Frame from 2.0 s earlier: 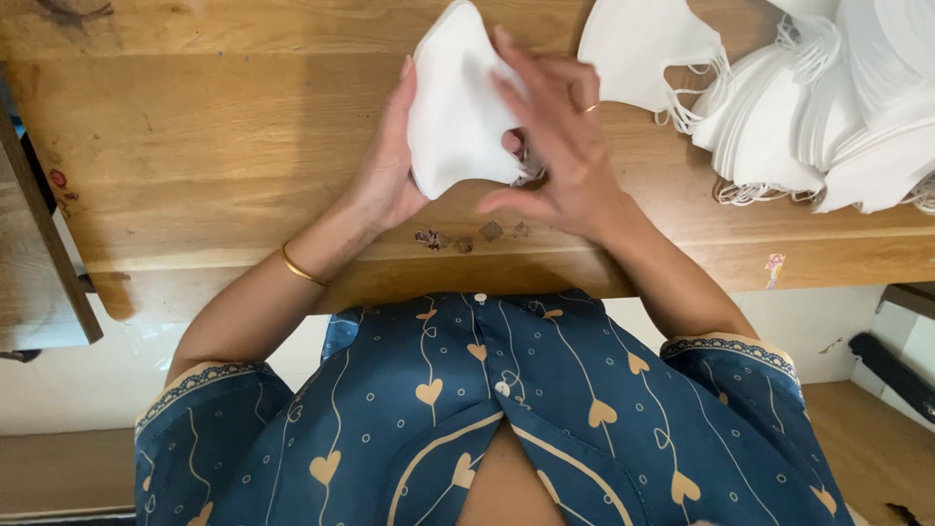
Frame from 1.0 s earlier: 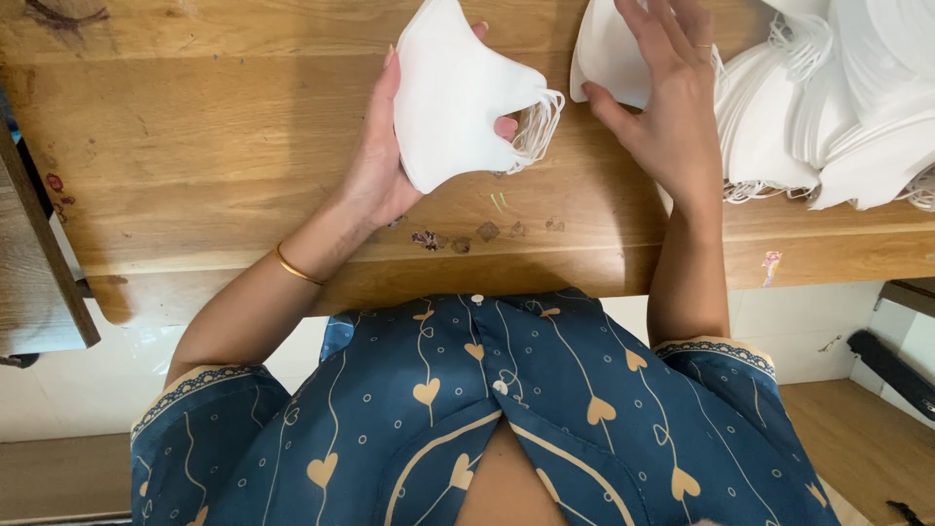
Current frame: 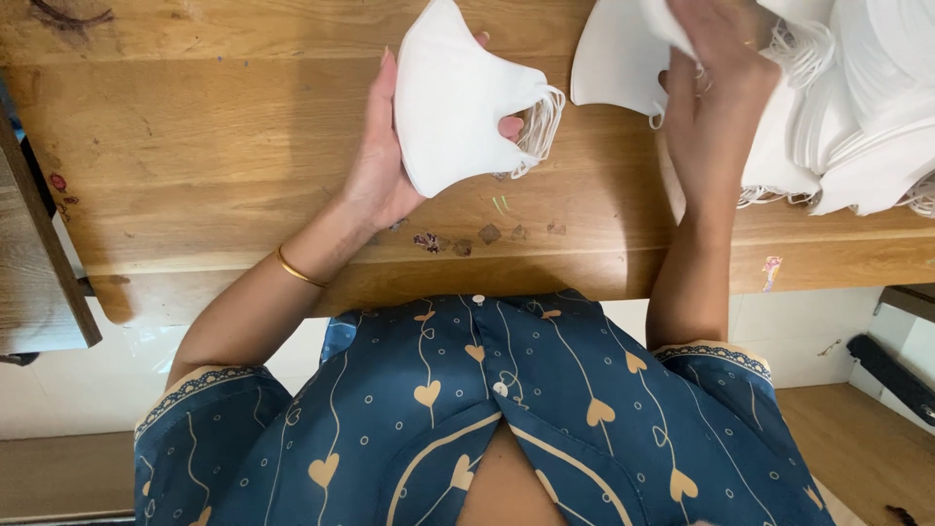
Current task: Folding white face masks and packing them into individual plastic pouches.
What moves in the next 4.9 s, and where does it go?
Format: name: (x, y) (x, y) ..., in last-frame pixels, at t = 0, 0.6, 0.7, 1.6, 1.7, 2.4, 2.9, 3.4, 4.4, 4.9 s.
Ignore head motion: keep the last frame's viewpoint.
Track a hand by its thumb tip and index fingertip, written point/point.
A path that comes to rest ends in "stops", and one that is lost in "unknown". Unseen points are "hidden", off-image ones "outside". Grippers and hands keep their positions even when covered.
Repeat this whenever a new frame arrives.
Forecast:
white folded face mask: (672, 20) (464, 107) (458, 109) (454, 110) (454, 110) (452, 109) (459, 106) (471, 95) stops
white folded face mask: (621, 56) (621, 56) (621, 56) (621, 56) (621, 56) (621, 56) (621, 56) (621, 56) (634, 40) (638, 34)
left hand: (385, 52)/(486, 38) (404, 64)/(484, 55) (404, 64)/(483, 55) (409, 67)/(481, 57) (409, 66)/(482, 58) (464, 109)/(483, 87) (455, 100)/(473, 81) (449, 90)/(476, 50) (447, 88)/(476, 48) (445, 84)/(478, 50)
right hand: (683, 67)/outside (500, 121)/(483, 94) (492, 126)/(477, 98) (442, 194)/(461, 105) (441, 190)/(462, 104) (436, 192)/(464, 94) (446, 203)/(465, 92) (556, 93)/(576, 26) (596, 92)/(588, 28) (652, 92)/outside

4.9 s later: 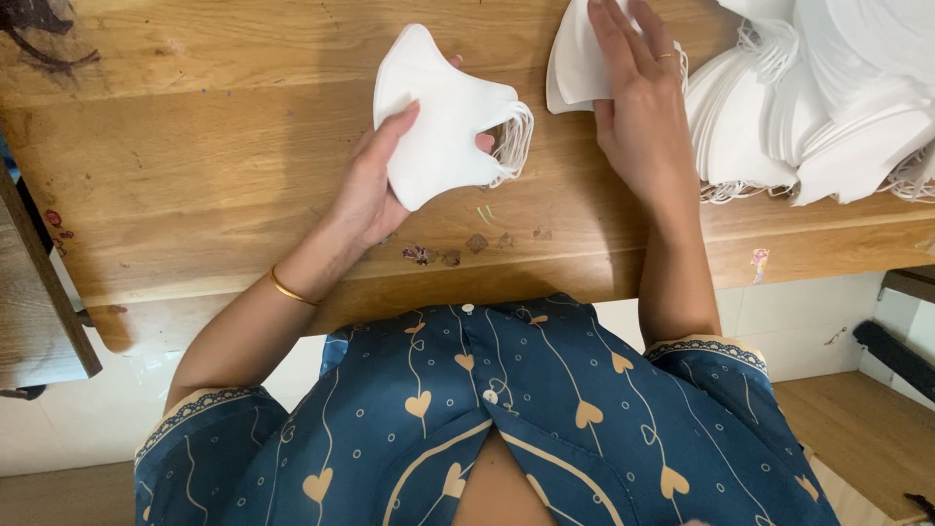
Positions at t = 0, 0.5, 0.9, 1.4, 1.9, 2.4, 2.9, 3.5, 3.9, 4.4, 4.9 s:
stack of white face masks: (437, 117) (436, 118) (439, 119) (425, 127) (423, 133) (427, 132) (435, 118) (470, 113) (483, 118) (481, 116) (486, 111)
white folded face mask: (599, 47) (605, 29) (576, 53) (429, 135) (423, 134) (422, 134) (428, 120) (460, 116) (477, 130) (477, 129) (483, 119)
yellow plastic pouch: hidden hidden hidden hidden hidden hidden hidden hidden outside outside (156, 178)
left hand: (417, 105)/(450, 70) (370, 76)/(452, 59) (380, 85)/(443, 65) (381, 87)/(439, 72) (386, 95)/(442, 70) (383, 98)/(459, 82) (427, 121)/(448, 98) (467, 142)/(475, 127) (390, 129)/(368, 96) unknown
right hand: (622, 99)/(597, 5) (636, 73)/(608, 20) (603, 97)/(581, 25) (452, 159)/(441, 122) (454, 145)/(435, 122) (441, 156)/(429, 123) (430, 195)/(439, 107) (491, 149)/(496, 96) (494, 134)/(492, 83) (490, 129)/(492, 77) (499, 126)/(496, 87)

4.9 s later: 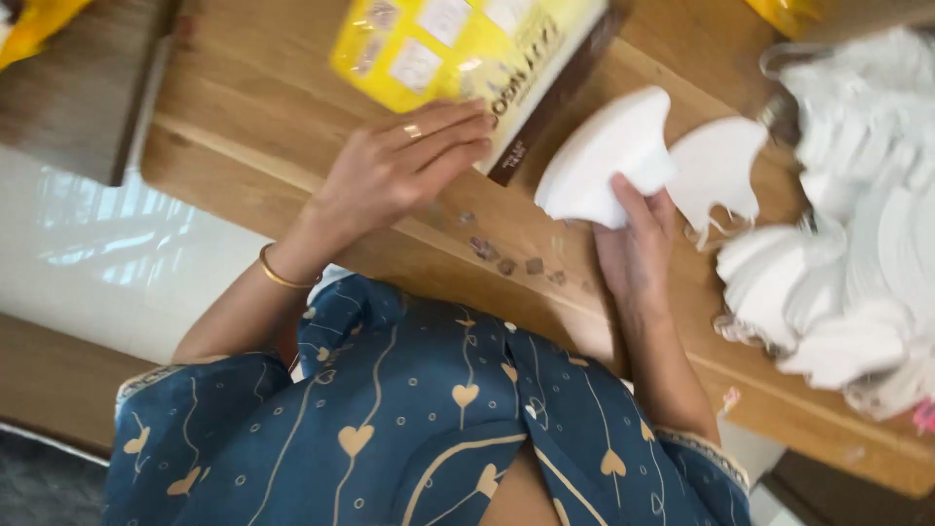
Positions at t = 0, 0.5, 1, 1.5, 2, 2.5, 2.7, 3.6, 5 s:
stack of white face masks: (611, 161) (677, 160) (591, 170) (557, 192) (623, 177) (622, 191) (654, 182) hidden hidden
white folded face mask: (617, 165) (686, 165) (596, 171) (560, 192) hidden hidden hidden hidden hidden
yellow plastic pouch: (475, 51) (537, 85) (544, 80) (622, 74) (665, 123) (679, 126) (690, 146) (677, 217) (660, 269)
left hand: (460, 143)/(480, 144) (526, 132)/(539, 97) (516, 130)/(542, 116) (558, 120)/(567, 116) (604, 211)/(628, 188) (563, 244)/(714, 161) (612, 220)/(733, 207) (623, 163)/(603, 179) (615, 224)/(622, 228)
right hand: (619, 178)/(627, 148) (684, 174)/(686, 130) (604, 189)/(605, 155) (572, 193)/(574, 175) (630, 174)/(626, 151) (637, 190)/(633, 175) (619, 193)/(620, 152) (638, 204)/(607, 208) (602, 223)/(629, 210)

